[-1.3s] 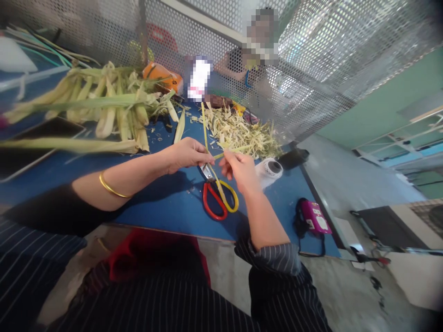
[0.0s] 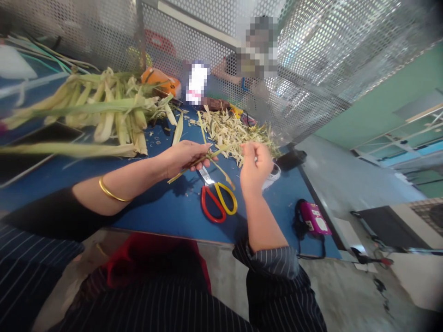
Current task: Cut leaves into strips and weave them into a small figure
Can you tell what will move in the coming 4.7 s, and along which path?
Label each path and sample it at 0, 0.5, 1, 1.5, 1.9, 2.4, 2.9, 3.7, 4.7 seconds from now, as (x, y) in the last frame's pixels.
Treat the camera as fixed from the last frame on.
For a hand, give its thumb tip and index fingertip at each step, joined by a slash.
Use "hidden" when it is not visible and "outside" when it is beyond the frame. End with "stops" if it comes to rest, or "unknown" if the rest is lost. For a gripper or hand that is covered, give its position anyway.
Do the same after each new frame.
woven leaf-strip figure: (208, 155) (211, 166) (212, 148) (211, 150) (210, 150) (208, 152) (206, 152) (206, 153) (203, 154)
left hand: (216, 147)/(217, 163) (220, 165)/(215, 172) (216, 150)/(218, 149) (216, 153)/(218, 150) (212, 151)/(214, 149) (214, 155)/(207, 161) (213, 152)/(207, 159) (211, 147)/(211, 158) (209, 153)/(205, 158)
right hand: (246, 145)/(238, 148) (220, 155)/(220, 161) (216, 158)/(214, 165) (211, 162)/(210, 169) (210, 163)/(209, 172) (213, 160)/(213, 171) (212, 164)/(212, 175) (217, 157)/(213, 164) (210, 165)/(212, 172)

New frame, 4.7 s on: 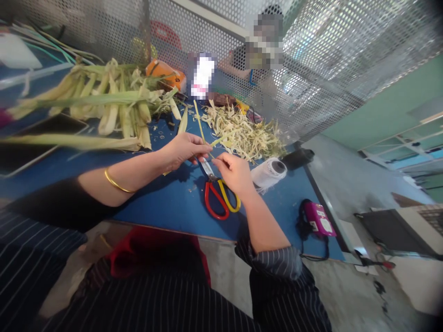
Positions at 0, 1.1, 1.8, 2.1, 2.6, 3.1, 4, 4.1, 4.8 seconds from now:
woven leaf-strip figure: (207, 149) (187, 135) (202, 147) (210, 149) (213, 163) (209, 147) (221, 149) (224, 148) (218, 155)
left hand: (214, 149)/(209, 153) (194, 128)/(195, 130) (209, 143)/(206, 147) (214, 150)/(214, 154) (221, 163)/(217, 169) (213, 146)/(216, 145) (218, 159)/(221, 147) (214, 150)/(217, 142) (220, 155)/(218, 155)
right hand: (214, 160)/(216, 168) (240, 143)/(239, 139) (206, 162)/(209, 174) (232, 145)/(220, 155) (225, 149)/(221, 156) (211, 159)/(210, 166) (234, 146)/(231, 150) (236, 145)/(234, 150) (229, 147)/(226, 151)

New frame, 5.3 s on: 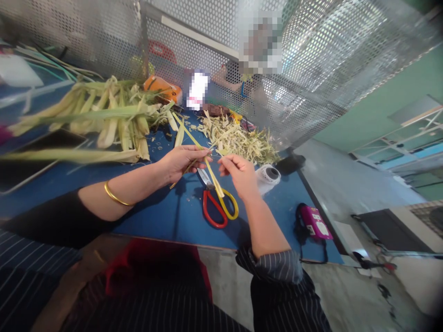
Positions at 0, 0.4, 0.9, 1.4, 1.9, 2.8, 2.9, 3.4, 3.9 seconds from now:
woven leaf-strip figure: (204, 155) (210, 161) (212, 163) (204, 159) (211, 190) (205, 164) (204, 162) (204, 162) (210, 167)
left hand: (210, 154)/(211, 154) (214, 162)/(215, 162) (215, 160)/(217, 166) (210, 155)/(208, 158) (220, 192)/(214, 200) (209, 161)/(214, 163) (212, 159)/(215, 162) (217, 166)/(216, 168) (218, 168)/(218, 168)
right hand: (220, 161)/(218, 165) (211, 166)/(211, 164) (213, 165)/(211, 164) (209, 175)/(211, 181) (215, 165)/(214, 167) (219, 168)/(215, 170) (217, 169)/(214, 171) (200, 177)/(195, 179) (216, 162)/(216, 167)

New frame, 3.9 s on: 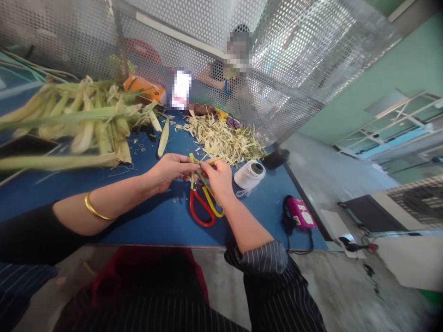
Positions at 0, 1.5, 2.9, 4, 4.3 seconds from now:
woven leaf-strip figure: (195, 166) (190, 155) (196, 161) (202, 174) (204, 180)
left hand: (202, 167)/(202, 167) (195, 159)/(193, 159) (197, 165)/(194, 163) (198, 177)/(203, 175) (199, 183)/(203, 185)
right hand: (201, 161)/(202, 166) (210, 163)/(204, 157) (204, 166)/(205, 175) (207, 166)/(208, 170) (207, 165)/(210, 170)

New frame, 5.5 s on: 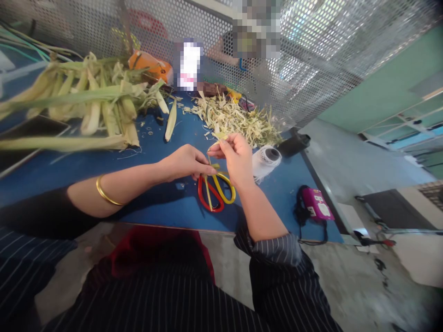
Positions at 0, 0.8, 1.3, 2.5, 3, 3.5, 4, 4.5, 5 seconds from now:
woven leaf-strip figure: (211, 168) (205, 144) (203, 147) (202, 140) (201, 142) (201, 138) (205, 146) (209, 157) (205, 153)
left hand: (216, 171)/(210, 176) (210, 148)/(205, 153) (209, 148)/(205, 153) (207, 142)/(204, 143) (204, 144)/(205, 145) (205, 141)/(200, 145) (209, 148)/(202, 151) (215, 158)/(209, 164) (214, 155)/(206, 164)
right hand: (222, 138)/(223, 144) (222, 137)/(220, 148) (229, 135)/(229, 142) (190, 166)/(194, 169) (187, 172)/(186, 172) (207, 151)/(211, 161) (226, 133)/(214, 145) (218, 141)/(215, 150) (221, 140)/(217, 154)

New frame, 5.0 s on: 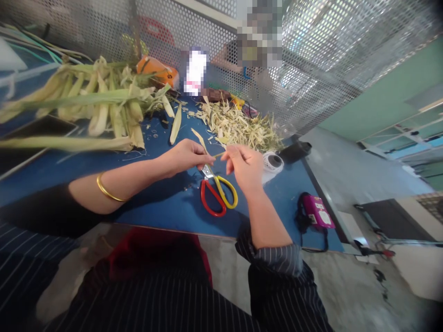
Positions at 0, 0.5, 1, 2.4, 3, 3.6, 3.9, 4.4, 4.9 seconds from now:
woven leaf-strip figure: (210, 158) (214, 171) (213, 172) (208, 145) (205, 145) (205, 144) (202, 145) (212, 161) (210, 167)
left hand: (218, 160)/(210, 169) (219, 176)/(215, 185) (220, 175)/(217, 183) (211, 149)/(214, 150) (211, 148)/(209, 151) (212, 144)/(209, 149) (210, 138)/(209, 147) (216, 162)/(213, 169) (214, 164)/(209, 175)
right hand: (226, 146)/(221, 159) (214, 154)/(218, 164) (216, 151)/(216, 158) (203, 161)/(205, 172) (209, 159)/(211, 170) (209, 160)/(211, 171) (213, 154)/(211, 165) (221, 148)/(217, 156) (227, 147)/(227, 144)

